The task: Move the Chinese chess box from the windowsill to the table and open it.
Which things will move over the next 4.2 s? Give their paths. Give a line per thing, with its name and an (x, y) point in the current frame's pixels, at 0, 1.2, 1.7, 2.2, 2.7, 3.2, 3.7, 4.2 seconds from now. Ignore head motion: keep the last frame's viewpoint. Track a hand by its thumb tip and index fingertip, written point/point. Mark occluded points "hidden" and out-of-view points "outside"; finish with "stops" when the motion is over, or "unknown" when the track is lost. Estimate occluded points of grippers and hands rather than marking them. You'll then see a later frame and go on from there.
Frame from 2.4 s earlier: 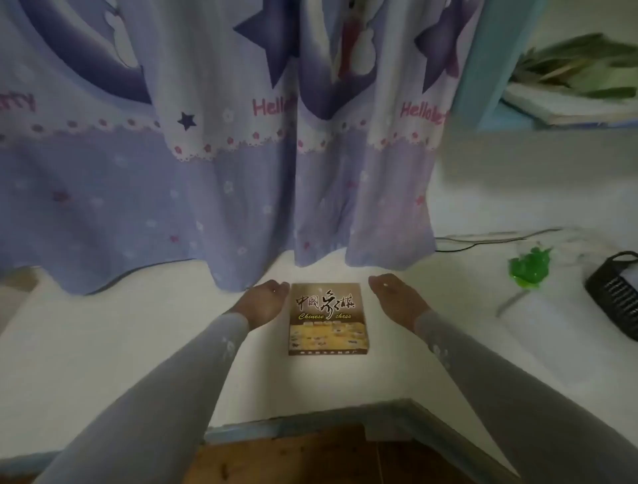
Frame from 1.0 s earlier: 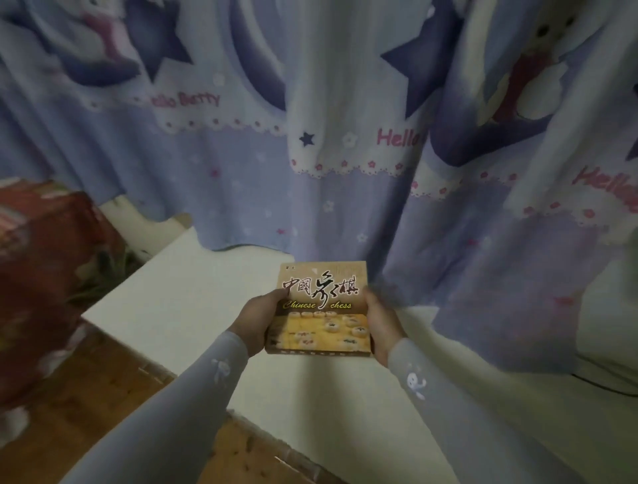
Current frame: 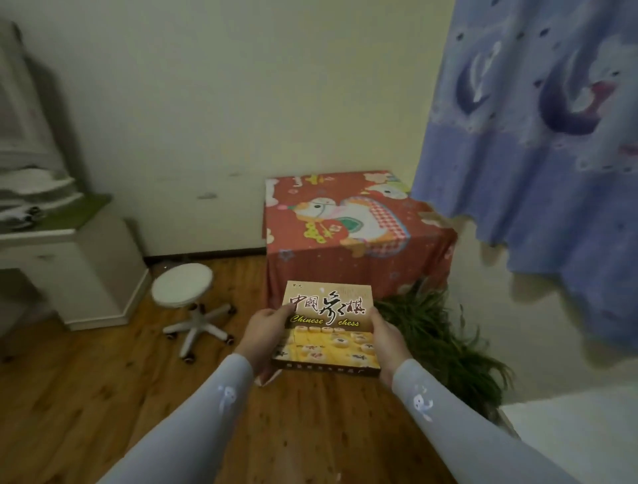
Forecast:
Chinese chess box lid: (327, 327) (233, 183) (273, 167) (307, 184) (288, 192) (279, 193) (298, 191) (291, 189)
left hand: (295, 306)/(298, 320) (216, 170)/(218, 179) (264, 158)/(264, 163) (305, 178)/(306, 181) (290, 184)/(289, 187) (283, 186)/(281, 188) (300, 183)/(301, 186) (294, 181)/(293, 183)
right hand: (370, 306)/(358, 315) (251, 171)/(247, 180) (288, 163)/(280, 167) (318, 186)/(314, 189) (298, 193)/(296, 197) (290, 198)/(282, 197) (308, 193)/(307, 197) (300, 190)/(300, 195)

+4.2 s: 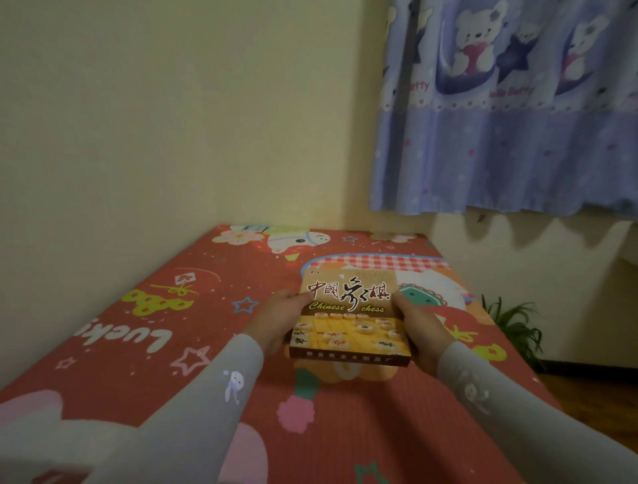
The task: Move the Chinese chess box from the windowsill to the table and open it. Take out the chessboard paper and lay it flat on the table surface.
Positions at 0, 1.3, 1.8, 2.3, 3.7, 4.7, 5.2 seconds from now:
Chinese chess box lid: (350, 315) (356, 262) (357, 264) (324, 249) (257, 266) stops
left hand: (313, 294)/(315, 302) (331, 256)/(329, 255) (335, 261)/(338, 266) (302, 251)/(302, 250) (337, 264)/(338, 256) (338, 251)/(339, 256) (350, 238)/(339, 234)
right hand: (391, 293)/(376, 308) (375, 261)/(374, 262) (377, 264)/(376, 272) (341, 254)/(338, 252) (373, 267)/(375, 262) (360, 259)/(358, 256) (370, 240)/(375, 253)

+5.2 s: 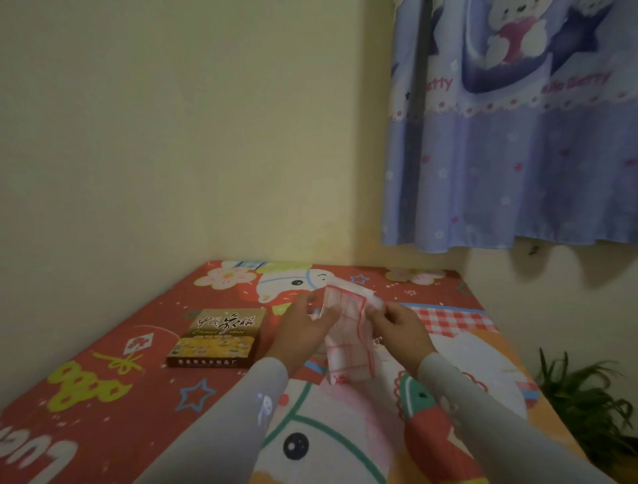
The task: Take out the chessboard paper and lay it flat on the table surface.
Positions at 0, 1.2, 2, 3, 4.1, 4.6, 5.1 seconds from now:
translucent chessboard sheet with red grid: (349, 330) (349, 343) (340, 353) (338, 339) (340, 453) (342, 458) (348, 449)
left hand: (338, 304)/(325, 295) (270, 313)/(275, 313) (250, 304)/(257, 306) (244, 284)/(252, 273) (328, 404)/(319, 392) (313, 419)/(330, 390) (284, 385)/(303, 366)
right hand: (368, 307)/(376, 329) (438, 339)/(431, 362) (450, 329)/(439, 332) (457, 313)/(446, 316) (407, 456)/(413, 433) (397, 408)/(412, 444) (378, 390)/(393, 407)

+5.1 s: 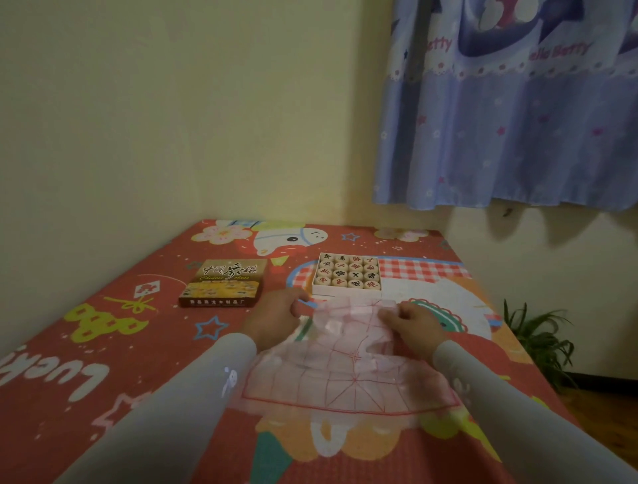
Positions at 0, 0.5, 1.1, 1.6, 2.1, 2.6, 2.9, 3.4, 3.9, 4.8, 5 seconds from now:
translucent chessboard sheet with red grid: (349, 359) (349, 356) (330, 350) (352, 358) (357, 366) (344, 365) (341, 352) (342, 363) (348, 374) (348, 382) (346, 386)
left hand: (294, 312)/(310, 298) (335, 339)/(331, 294) (265, 319)/(263, 296) (327, 338)/(322, 319) (341, 352)/(324, 340) (314, 351)/(303, 329) (310, 351)/(289, 346) (312, 342)/(297, 318) (319, 345)/(303, 314) (292, 321)/(286, 308) (289, 309)/(283, 306)
right hand: (374, 314)/(385, 328) (354, 320)/(367, 332) (372, 346)/(386, 314) (387, 332)/(395, 332) (373, 347)/(388, 334) (382, 351)/(391, 313) (363, 339)/(373, 327) (383, 344)/(388, 325) (395, 350)/(402, 320) (405, 335)/(414, 317) (408, 323)/(416, 321)

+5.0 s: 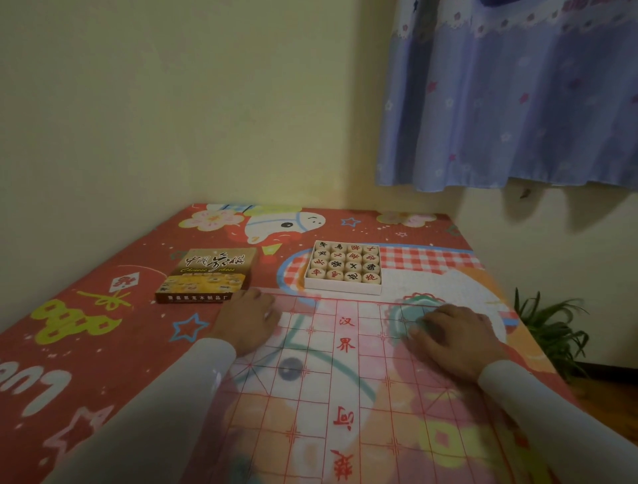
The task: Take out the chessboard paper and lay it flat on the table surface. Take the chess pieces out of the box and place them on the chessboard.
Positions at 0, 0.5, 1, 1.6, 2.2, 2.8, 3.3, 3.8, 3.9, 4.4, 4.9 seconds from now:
translucent chessboard sheet with red grid: (345, 381) (351, 368) stops
handful of round wooden chess pieces: hidden hidden hidden hidden hidden (325, 255) (331, 241) (329, 243) (327, 240) (313, 242) (323, 271)
small stack of wooden chess pieces: hidden hidden hidden hidden hidden (372, 252) (357, 245) (357, 245) (360, 241) (349, 223) (320, 247)
left hand: (277, 307)/(271, 302) (321, 261)/(318, 264) (320, 271)/(318, 268) (346, 267)/(340, 262) (335, 257)/(329, 251) (324, 264)/(323, 248) (328, 248)/(327, 233) (329, 252)/(326, 235) (327, 249)/(325, 233) (312, 221)/(318, 232) (322, 239)/(337, 248)
right hand: (412, 325)/(421, 320) (377, 274)/(378, 274) (363, 275)/(372, 276) (367, 260)/(371, 260) (366, 260)/(371, 253) (364, 256)/(369, 245) (350, 251)/(357, 238) (355, 251)/(358, 239) (355, 250)/(359, 237) (343, 234)/(350, 215) (316, 263)/(320, 242)

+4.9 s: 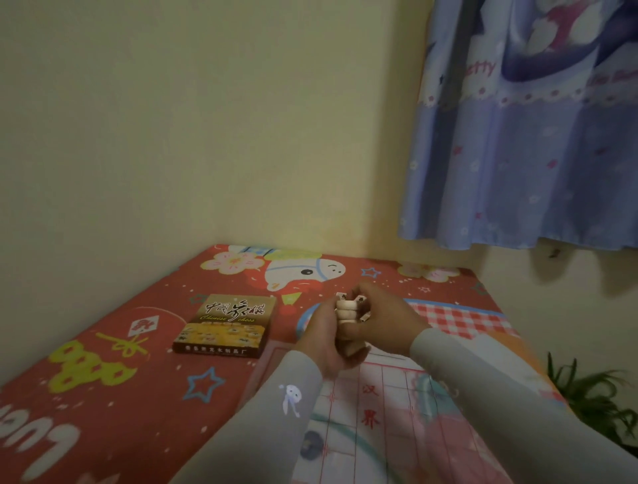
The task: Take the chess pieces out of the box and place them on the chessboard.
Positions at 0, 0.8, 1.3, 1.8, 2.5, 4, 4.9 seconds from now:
handful of round wooden chess pieces: (348, 334) (317, 356) (312, 366) (323, 374) (339, 380) (351, 395) (242, 352)
wooden chess piece with red character: hidden (327, 323) (382, 336) (475, 388) (434, 392) stops
wooden chess piece with black character: hidden hidden hidden hidden hidden (453, 385) (304, 373)
left hand: (347, 299)/(363, 311) (312, 337)/(327, 347) (306, 340)/(305, 350) (315, 344)/(335, 356) (334, 347)/(354, 357) (355, 351)/(371, 372) (232, 316)/(249, 331)
right hand: (342, 328)/(347, 304) (323, 328)/(328, 317) (374, 347)/(379, 325) (468, 397)/(471, 382) (430, 389)/(435, 391) (443, 395)/(449, 372) (302, 376)/(302, 368)

